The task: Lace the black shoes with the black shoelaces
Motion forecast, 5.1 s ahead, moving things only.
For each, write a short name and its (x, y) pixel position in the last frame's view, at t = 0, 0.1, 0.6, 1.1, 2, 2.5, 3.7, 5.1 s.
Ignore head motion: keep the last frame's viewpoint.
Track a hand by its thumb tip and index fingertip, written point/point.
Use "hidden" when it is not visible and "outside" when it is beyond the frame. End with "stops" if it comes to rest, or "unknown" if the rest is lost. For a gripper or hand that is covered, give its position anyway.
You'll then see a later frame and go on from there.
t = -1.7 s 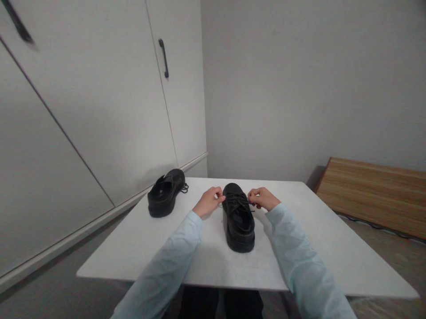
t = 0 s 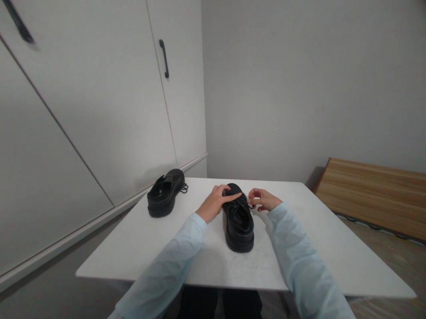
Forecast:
black shoelace: (244, 204) (244, 204) (242, 201) (236, 203) (236, 198) stops
left hand: (224, 200)/(240, 196) (222, 202)/(240, 200) (222, 202)/(240, 200) (222, 204)/(235, 207) (221, 203)/(237, 203) (220, 203)/(236, 205) (222, 202)/(239, 200) (222, 203)/(239, 201)
right hand: (246, 204)/(250, 198) (247, 204)/(250, 198) (245, 196)/(244, 192) (237, 212)/(234, 208) (238, 209)/(239, 214) (235, 210)/(237, 214) (238, 210)/(238, 213) (236, 213)/(238, 217)

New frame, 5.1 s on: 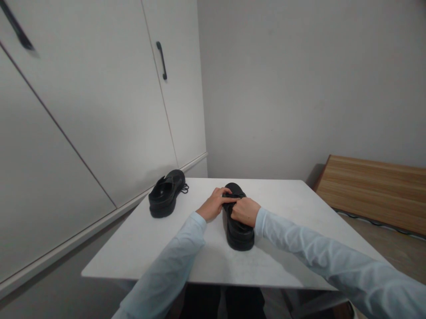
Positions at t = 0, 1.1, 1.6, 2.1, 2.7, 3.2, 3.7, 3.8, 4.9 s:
black shoelace: (236, 198) (241, 204) (245, 213) (247, 216) (243, 217) (238, 187) (236, 197) (237, 198) (233, 194)
left hand: (222, 202)/(238, 200) (231, 205)/(238, 199) (235, 208)/(239, 199) (237, 209)/(245, 203) (237, 208)/(245, 203) (238, 203)/(241, 200) (232, 193)/(236, 199) stops
right hand: (235, 212)/(238, 215) (246, 199)/(242, 204) (255, 214)/(250, 218) (257, 214)/(251, 216) (249, 220)/(244, 230) (246, 183)/(243, 177) (253, 183)/(258, 182) (249, 183)/(252, 191) (238, 192)/(235, 193)

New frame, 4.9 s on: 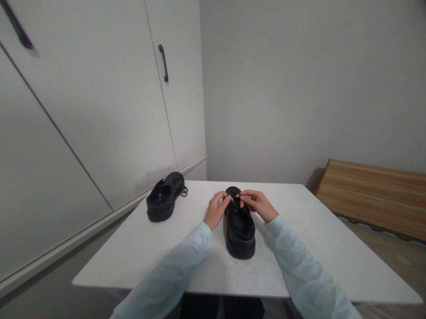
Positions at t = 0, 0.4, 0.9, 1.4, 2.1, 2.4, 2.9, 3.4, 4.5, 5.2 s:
black shoelace: (235, 200) (234, 201) (237, 199) (239, 198) (238, 201) (238, 201) (240, 201) (239, 198) (237, 206) (237, 209)
left hand: (230, 196)/(232, 201) (235, 198)/(235, 198) (233, 199)/(233, 200) (239, 205)/(237, 205) (238, 206)/(239, 203) (238, 206)/(239, 205) (236, 202)/(232, 203) (233, 199)/(230, 203) (213, 183)/(213, 194) (216, 186)/(212, 196)
right hand: (239, 197)/(236, 198) (234, 206)/(232, 206) (238, 197)/(240, 197) (238, 197)/(243, 196) (237, 204)/(239, 202) (238, 203)/(241, 202) (241, 197)/(244, 199) (246, 192)/(249, 194) (257, 187)/(257, 196) (255, 193)/(258, 201)

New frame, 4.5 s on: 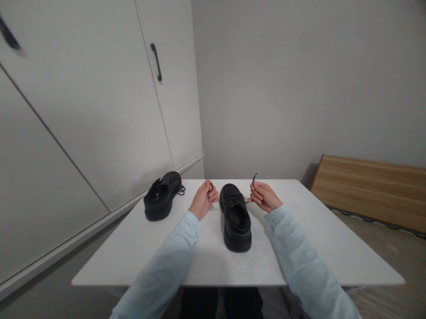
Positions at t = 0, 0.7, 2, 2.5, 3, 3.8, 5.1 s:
left hand: (211, 180)/(211, 190) (213, 183)/(210, 192) (232, 202)/(230, 203) (232, 202)/(230, 204) (230, 206)/(229, 204) (225, 200)/(228, 202) (238, 200)/(238, 202)
right hand: (253, 182)/(253, 190) (252, 188)/(255, 195) (242, 205)/(247, 208) (244, 206)/(239, 211) (242, 199)/(234, 197) (240, 197)/(233, 197) (237, 200)/(232, 197)

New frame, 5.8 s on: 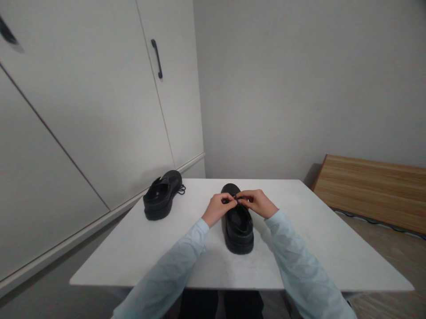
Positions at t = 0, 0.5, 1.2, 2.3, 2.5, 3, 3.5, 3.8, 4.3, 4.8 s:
black shoelace: (236, 200) (237, 201) (237, 200) (236, 201) (236, 201) (234, 203) (235, 203) (287, 185) stops
left hand: (236, 202)/(236, 205) (236, 202)/(236, 203) (230, 201)/(228, 205) (228, 201)/(226, 205) (228, 203)/(225, 207) (226, 204)/(222, 208) (226, 203)/(223, 206) (218, 196)/(218, 197) (218, 203)/(222, 192) (217, 204)/(222, 192)
right hand: (238, 201)/(234, 199) (239, 201)/(239, 201) (243, 202)/(246, 203) (243, 202)/(250, 205) (243, 203)/(250, 207) (245, 207)/(250, 210) (244, 204)/(249, 208) (245, 194)/(246, 198) (233, 212)/(236, 209) (230, 233)/(227, 232)

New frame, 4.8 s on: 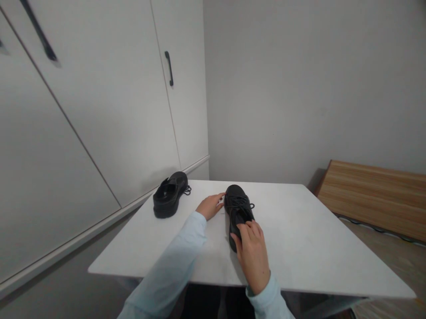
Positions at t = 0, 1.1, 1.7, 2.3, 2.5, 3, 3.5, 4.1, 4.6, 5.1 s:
black leather shoe: (240, 218) (266, 204) (287, 200) (286, 198) (290, 200) stops
black leather shoe: (170, 195) (170, 195) (170, 195) (170, 195) (170, 195) (170, 195) (171, 193) (183, 198) (212, 199) (239, 216)
left hand: (223, 205)/(227, 194) (222, 205)/(226, 198) (222, 205)/(226, 199) (221, 204)/(224, 203) (220, 203)/(223, 202) (206, 194)/(207, 190) (174, 201)/(171, 188) (186, 204)/(188, 201) (219, 215)/(223, 209) (249, 234)/(254, 230)
right hand: (236, 232)/(234, 231) (266, 208)/(267, 205) (287, 204)/(289, 203) (283, 205)/(284, 198) (254, 205)/(253, 199) (243, 208)/(239, 208) (247, 206)/(243, 205) (248, 206)/(244, 205) (249, 206)/(245, 205) (257, 197)/(254, 196)

